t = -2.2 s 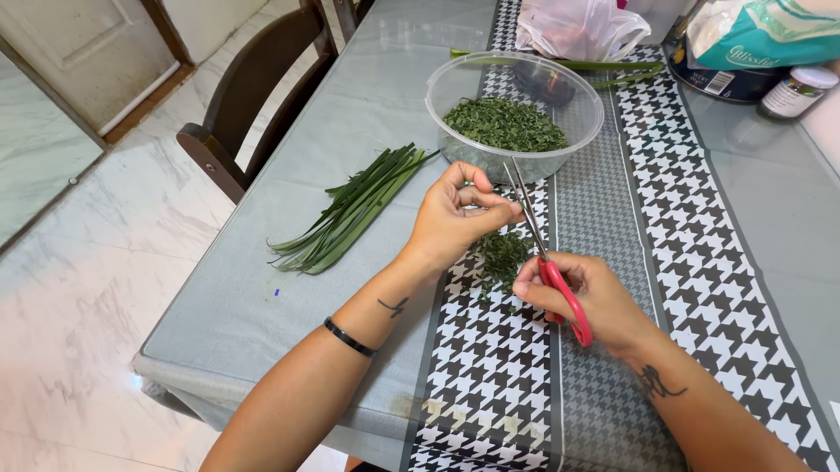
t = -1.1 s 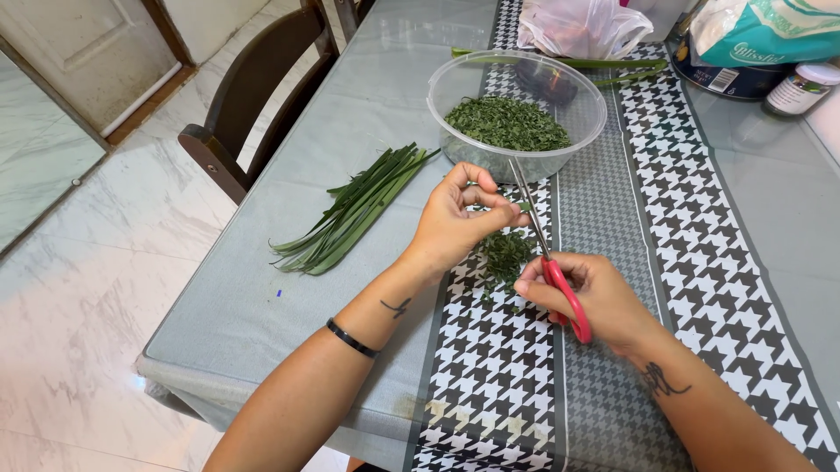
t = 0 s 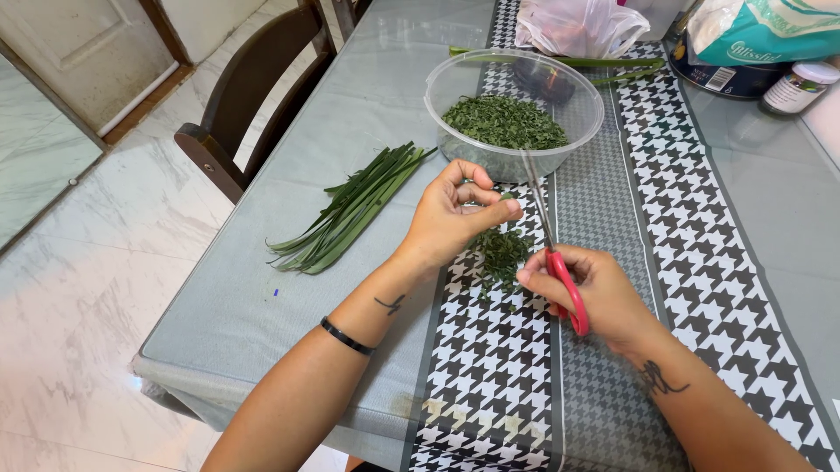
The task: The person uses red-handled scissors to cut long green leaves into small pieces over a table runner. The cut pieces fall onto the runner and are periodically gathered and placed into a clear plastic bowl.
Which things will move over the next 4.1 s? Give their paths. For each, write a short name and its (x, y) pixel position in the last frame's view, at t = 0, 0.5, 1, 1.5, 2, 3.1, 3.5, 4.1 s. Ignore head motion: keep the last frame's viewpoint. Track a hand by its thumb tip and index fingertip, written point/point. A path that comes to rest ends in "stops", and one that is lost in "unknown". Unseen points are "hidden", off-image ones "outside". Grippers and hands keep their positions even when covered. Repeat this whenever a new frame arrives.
red-handled scissors: (551, 249) (584, 230) (553, 245) (545, 254) stops
long green leaf: (507, 198) (524, 249) (516, 199) stops
left hand: (508, 208)/(487, 187) (529, 267)/(518, 243) (498, 200)/(488, 187) (496, 197)/(483, 186) (497, 202)/(482, 189) (500, 205)/(482, 188) stops
right hand: (523, 275)/(522, 280) (544, 254)/(541, 239) (530, 271)/(521, 268) (521, 283)/(519, 285) (517, 283)/(515, 285) (516, 284)/(513, 285) (517, 285)/(515, 286) (517, 288)/(519, 290)

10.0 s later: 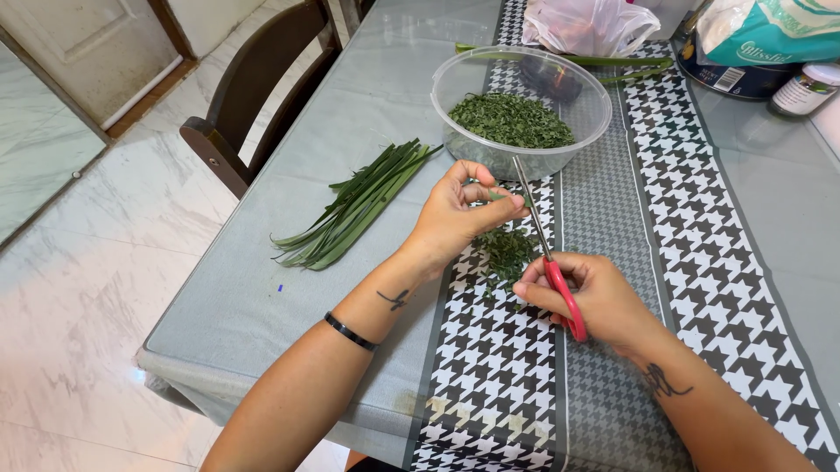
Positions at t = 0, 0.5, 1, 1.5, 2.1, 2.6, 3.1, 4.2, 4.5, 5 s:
red-handled scissors: (549, 258) (548, 255) (593, 228) (550, 254) (545, 255) (551, 258) (546, 257) (588, 231) (555, 249) (546, 258)
long green leaf: (503, 197) (502, 197) (534, 238) (521, 194) (517, 198) (520, 198) (513, 196) (537, 253) (520, 203) (516, 203)
left hand: (510, 200)/(490, 180) (512, 205)/(493, 186) (527, 244)/(518, 214) (501, 191)/(491, 177) (500, 192)/(490, 179) (505, 193)/(491, 178) (506, 199)/(488, 179) (526, 251)/(523, 222) (505, 200)/(492, 176) (500, 199)/(486, 175)
right hand: (521, 288)/(522, 289) (525, 285)/(525, 286) (551, 254)/(549, 237) (525, 284)/(516, 276) (521, 286)/(519, 285) (522, 286)/(518, 285) (522, 287)/(525, 289) (550, 259)/(547, 246) (529, 276)/(521, 268) (519, 291)/(517, 285)

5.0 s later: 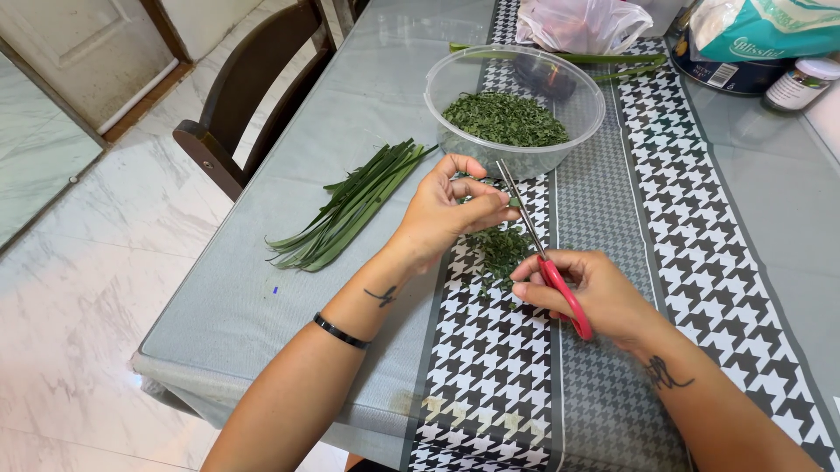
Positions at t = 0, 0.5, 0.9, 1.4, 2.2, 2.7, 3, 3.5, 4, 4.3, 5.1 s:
red-handled scissors: (542, 257) (542, 257) (541, 257) (551, 241) (549, 244) (553, 239) (538, 246) (547, 243) stops
long green leaf: hidden hidden hidden hidden (434, 157) (488, 189) (482, 191) (486, 194) stops
left hand: (495, 198)/(481, 174) (500, 198)/(476, 174) (501, 201)/(481, 183) (427, 198)/(428, 187) (468, 144)/(463, 138) (514, 197)/(499, 178) (519, 192)/(515, 185) (524, 199)/(513, 187) (522, 197)/(512, 186) (526, 201)/(516, 189) (517, 196)/(502, 178)
right hand: (516, 290)/(513, 284) (516, 292)/(516, 288) (520, 290)/(522, 291) (525, 270)/(544, 253) (526, 267)/(519, 268) (526, 261)/(522, 264) (511, 274)/(510, 276) (520, 267)/(522, 273) (525, 272)/(527, 275) stops

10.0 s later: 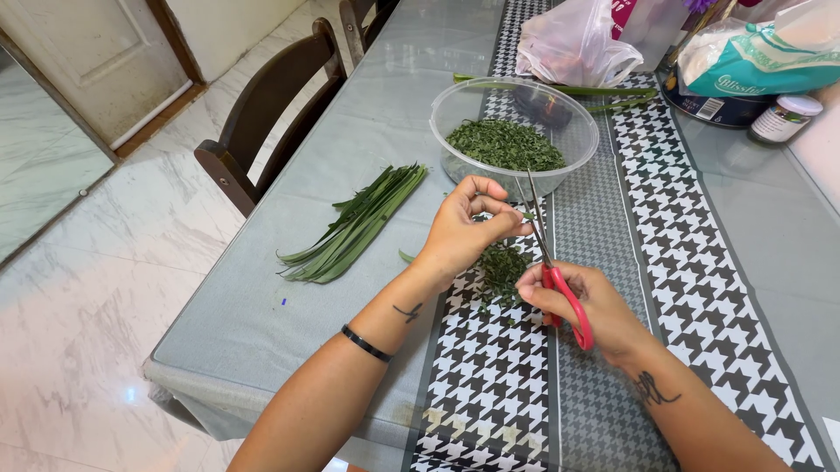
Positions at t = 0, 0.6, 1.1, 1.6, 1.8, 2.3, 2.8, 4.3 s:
long green leaf: (482, 216) (485, 218) (485, 214) (484, 214) (483, 216) (489, 215) (489, 214) (514, 209)

